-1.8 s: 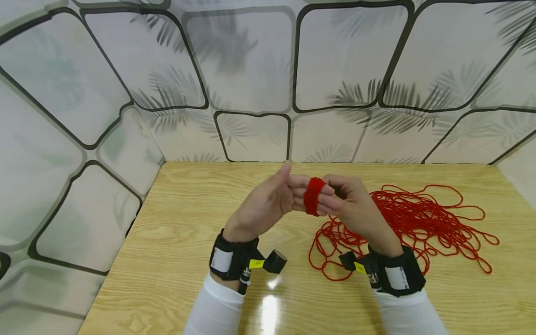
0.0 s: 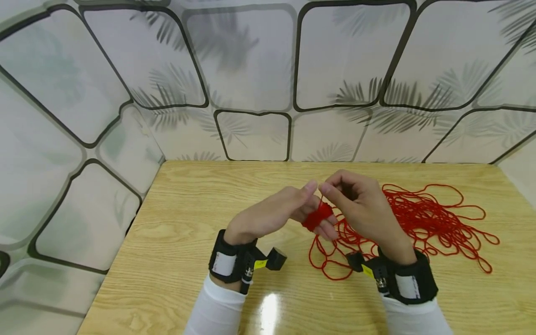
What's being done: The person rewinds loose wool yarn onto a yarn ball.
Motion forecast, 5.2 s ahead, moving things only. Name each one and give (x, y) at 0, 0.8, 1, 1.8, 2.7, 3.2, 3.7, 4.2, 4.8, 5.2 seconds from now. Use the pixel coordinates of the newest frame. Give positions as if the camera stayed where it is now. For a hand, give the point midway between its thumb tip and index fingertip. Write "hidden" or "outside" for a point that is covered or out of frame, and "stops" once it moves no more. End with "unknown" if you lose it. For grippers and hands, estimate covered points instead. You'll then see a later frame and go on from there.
red yarn: (317, 217) (297, 157) (306, 164) (323, 194) (294, 154) (313, 167) (328, 196) (317, 176) (298, 155) (303, 162)
left hand: (324, 205) (288, 144) (301, 151) (323, 180) (278, 141) (310, 157) (326, 178) (311, 159) (290, 146) (298, 150)
right hand: (321, 192) (301, 202) (312, 198) (351, 176) (305, 198) (320, 198) (351, 176) (323, 181) (304, 202) (308, 205)

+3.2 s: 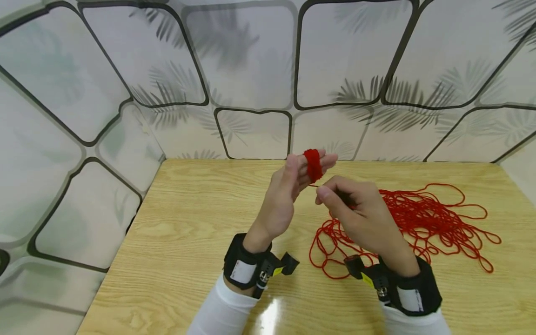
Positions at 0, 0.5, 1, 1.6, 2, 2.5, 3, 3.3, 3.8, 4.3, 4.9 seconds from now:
red yarn: (313, 166) (329, 195) (318, 175) (298, 154) (303, 161) (296, 156) (309, 166) (318, 196) (317, 188) (298, 167) (291, 162)
left hand: (311, 156) (327, 178) (311, 158) (291, 145) (298, 149) (279, 140) (307, 153) (322, 185) (317, 175) (299, 154) (289, 148)
right hand: (321, 198) (351, 175) (323, 180) (304, 202) (309, 205) (302, 220) (320, 203) (345, 184) (330, 182) (315, 195) (312, 198)

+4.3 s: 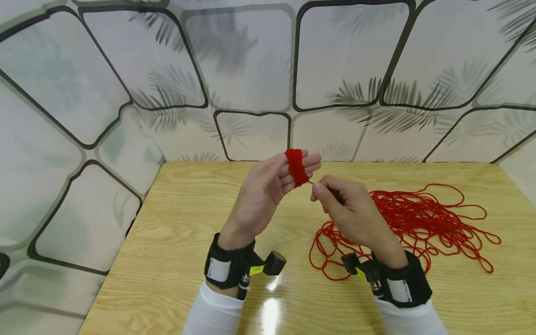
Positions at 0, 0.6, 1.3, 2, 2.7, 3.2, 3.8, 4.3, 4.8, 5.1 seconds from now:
red yarn: (296, 167) (289, 163) (320, 213) (316, 191) (309, 188) (309, 190) (326, 215) (300, 179) (325, 218) (326, 208)
left hand: (297, 155) (287, 149) (329, 200) (312, 173) (310, 172) (312, 177) (324, 196) (302, 163) (332, 208) (331, 195)
right hand: (314, 195) (310, 199) (322, 196) (322, 203) (328, 215) (329, 215) (321, 198) (322, 207) (327, 194) (324, 193)

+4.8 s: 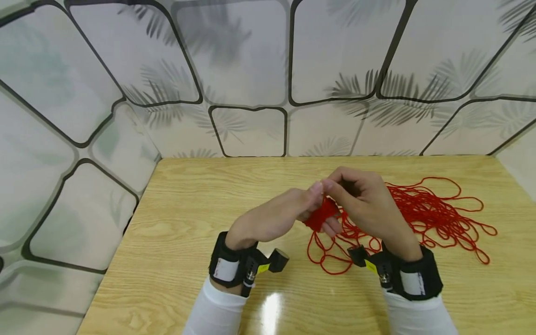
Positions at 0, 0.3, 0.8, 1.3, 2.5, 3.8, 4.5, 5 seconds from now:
red yarn: (322, 214) (322, 204) (309, 180) (309, 175) (309, 156) (313, 175) (310, 179) (320, 190)
left hand: (329, 204) (327, 191) (313, 173) (312, 166) (299, 144) (314, 164) (302, 158) (323, 184)
right hand: (323, 190) (321, 189) (313, 185) (321, 177) (315, 186) (334, 202) (315, 195) (321, 204)

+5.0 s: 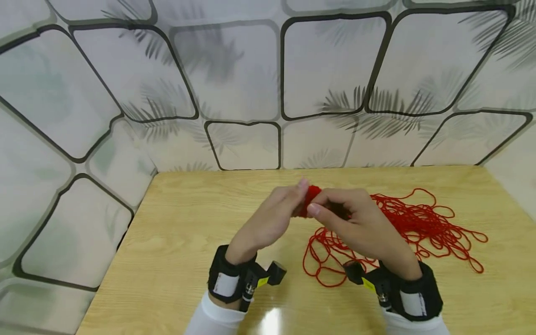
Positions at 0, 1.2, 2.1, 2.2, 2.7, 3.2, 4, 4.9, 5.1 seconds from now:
red yarn: (311, 198) (294, 149) (305, 198) (305, 195) (283, 145) (307, 183) (301, 184) (328, 217) (338, 203)
left hand: (314, 192) (269, 134) (302, 177) (297, 173) (266, 134) (308, 170) (311, 185) (334, 233) (336, 201)
right hand: (312, 212) (308, 182) (335, 161) (334, 161) (312, 178) (328, 173) (316, 173) (322, 145) (310, 153)

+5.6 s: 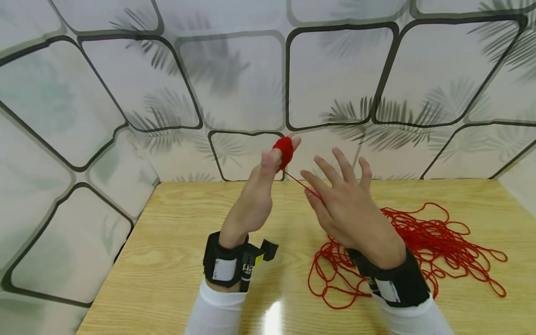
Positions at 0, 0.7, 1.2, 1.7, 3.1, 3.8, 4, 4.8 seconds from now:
red yarn: (284, 153) (326, 240) (297, 190) (291, 176) (337, 205) (295, 179) (308, 210) (243, 135)
left hand: (285, 147) (334, 233) (303, 189) (297, 172) (329, 199) (292, 161) (309, 189) (228, 134)
right hand: (305, 181) (337, 151) (320, 175) (324, 159) (325, 159) (334, 157) (341, 154) (330, 156)

